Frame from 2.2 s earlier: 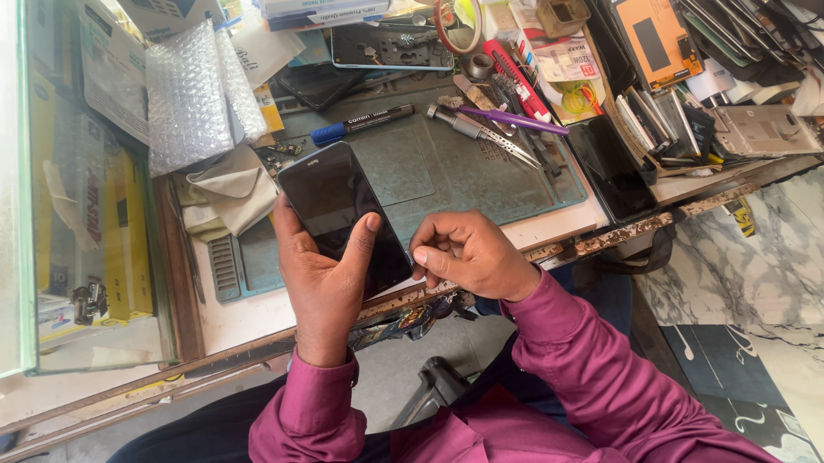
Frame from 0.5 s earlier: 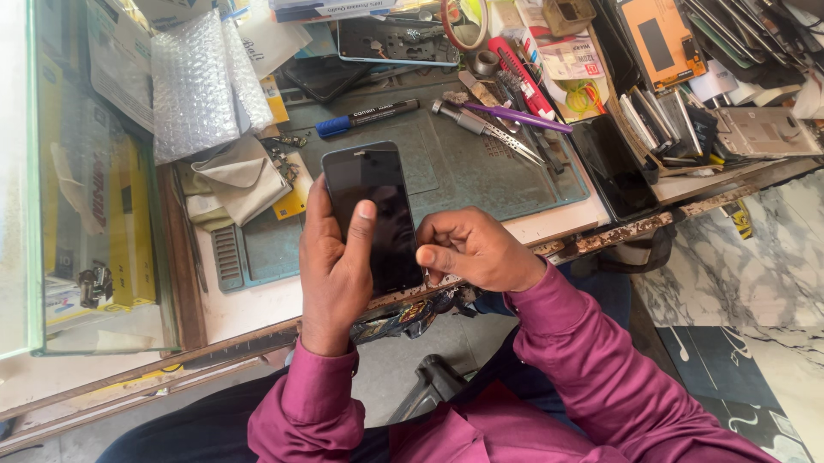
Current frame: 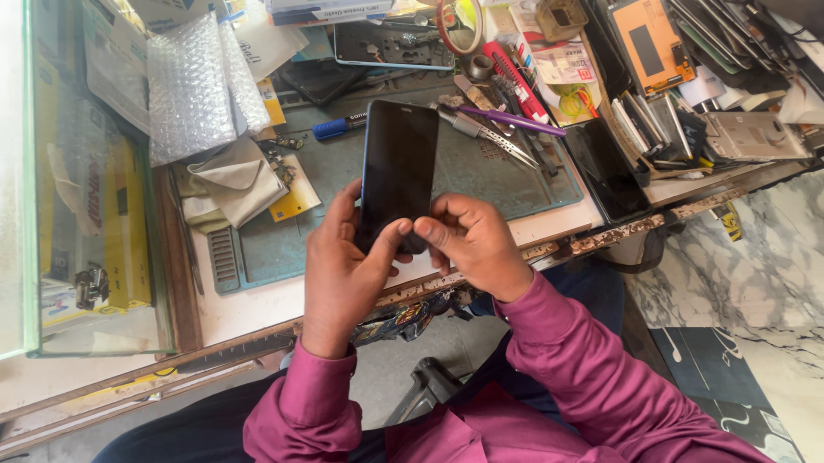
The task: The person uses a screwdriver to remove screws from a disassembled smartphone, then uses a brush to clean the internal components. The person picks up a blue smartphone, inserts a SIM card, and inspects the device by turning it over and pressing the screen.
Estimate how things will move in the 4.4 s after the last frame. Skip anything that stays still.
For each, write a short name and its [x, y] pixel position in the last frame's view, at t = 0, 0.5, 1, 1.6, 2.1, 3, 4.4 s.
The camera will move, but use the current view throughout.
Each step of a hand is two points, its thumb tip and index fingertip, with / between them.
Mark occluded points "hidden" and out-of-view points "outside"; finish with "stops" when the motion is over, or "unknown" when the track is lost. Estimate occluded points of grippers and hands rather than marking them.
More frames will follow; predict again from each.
blue smartphone: [398, 177] [422, 232] [430, 179] stops
left hand: [406, 224]/[376, 182] [420, 239]/[409, 219] [405, 229]/[372, 164] [411, 237]/[373, 164] stops
right hand: [424, 226]/[431, 237] [436, 250]/[427, 195] [420, 222]/[446, 143] stops

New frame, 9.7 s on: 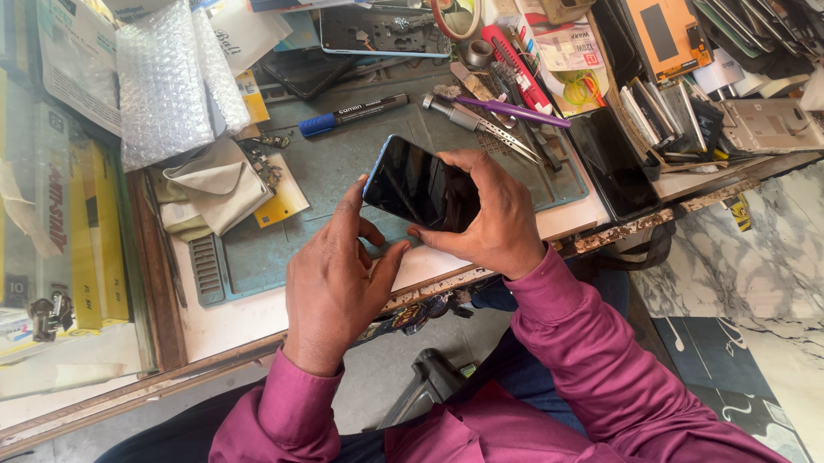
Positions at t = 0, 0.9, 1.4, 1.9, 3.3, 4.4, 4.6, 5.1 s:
blue smartphone: [424, 185] [424, 189] [424, 189] [421, 188] [409, 196] [409, 197] [412, 198] [409, 208]
right hand: [414, 231]/[445, 155] [414, 234]/[444, 160] [414, 234]/[445, 161] [415, 234]/[443, 152] [447, 195]/[458, 148] [445, 190]/[457, 137] [443, 201]/[448, 152] [454, 206]/[447, 186]

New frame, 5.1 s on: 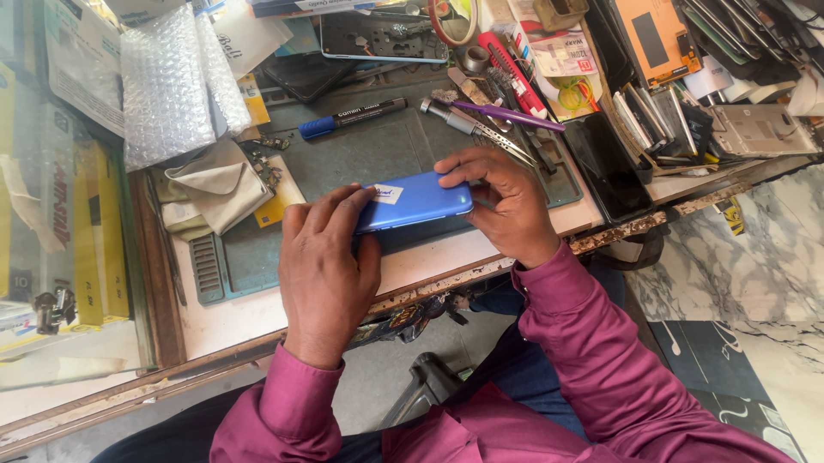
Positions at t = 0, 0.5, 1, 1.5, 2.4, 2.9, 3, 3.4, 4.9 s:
left hand: [367, 235]/[369, 192] [379, 232]/[374, 207] [380, 230]/[373, 211] [376, 230]/[371, 210] [372, 225]/[369, 208] [377, 225]/[370, 209] [378, 225]/[371, 208] [374, 221]/[367, 204] [356, 213]/[353, 195]
right hand: [451, 203]/[444, 182] [435, 203]/[437, 176] [432, 209]/[436, 182] [436, 211]/[442, 187] [467, 188]/[443, 181] [456, 188]/[443, 180] [455, 189]/[444, 180] [442, 201]/[447, 168] [447, 184]/[450, 146]

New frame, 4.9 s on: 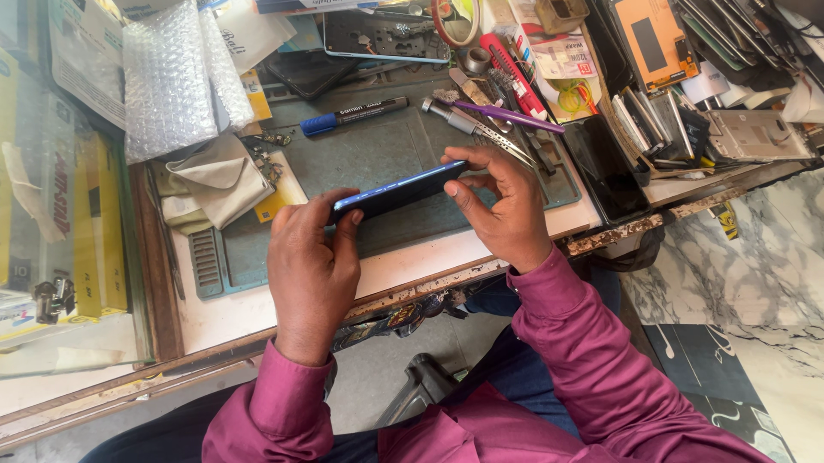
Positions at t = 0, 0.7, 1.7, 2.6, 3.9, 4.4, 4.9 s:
blue smartphone: [400, 192] [401, 195] [405, 205] stops
left hand: [357, 213]/[353, 195] [366, 219]/[358, 203] [361, 225]/[366, 207] [351, 217]/[315, 163] [383, 230]/[343, 175] [392, 240]/[367, 201] [357, 241]/[358, 194]
right hand: [446, 186]/[450, 149] [477, 177]/[466, 154] [449, 200]/[451, 180] [453, 187]/[451, 165] [419, 228]/[426, 210] [412, 243]/[416, 202] [411, 251]/[422, 221]

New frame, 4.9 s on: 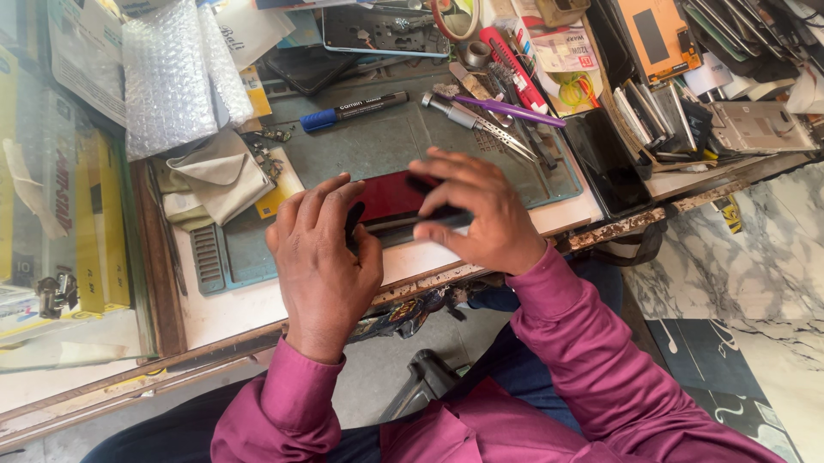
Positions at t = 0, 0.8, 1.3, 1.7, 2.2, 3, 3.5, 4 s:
left hand: [357, 233]/[358, 186] [355, 238]/[360, 190] [398, 233]/[376, 208] [402, 235]/[379, 215] [403, 237]/[379, 192] [402, 235]/[378, 185] [412, 232]/[383, 184] [413, 236]/[387, 199]
right hand: [412, 243]/[423, 213] [414, 252]/[418, 217] [411, 249]/[418, 196] [412, 250]/[419, 206] [414, 236]/[423, 160] [413, 233]/[415, 182] [427, 235]/[427, 192] [431, 238]/[433, 198]

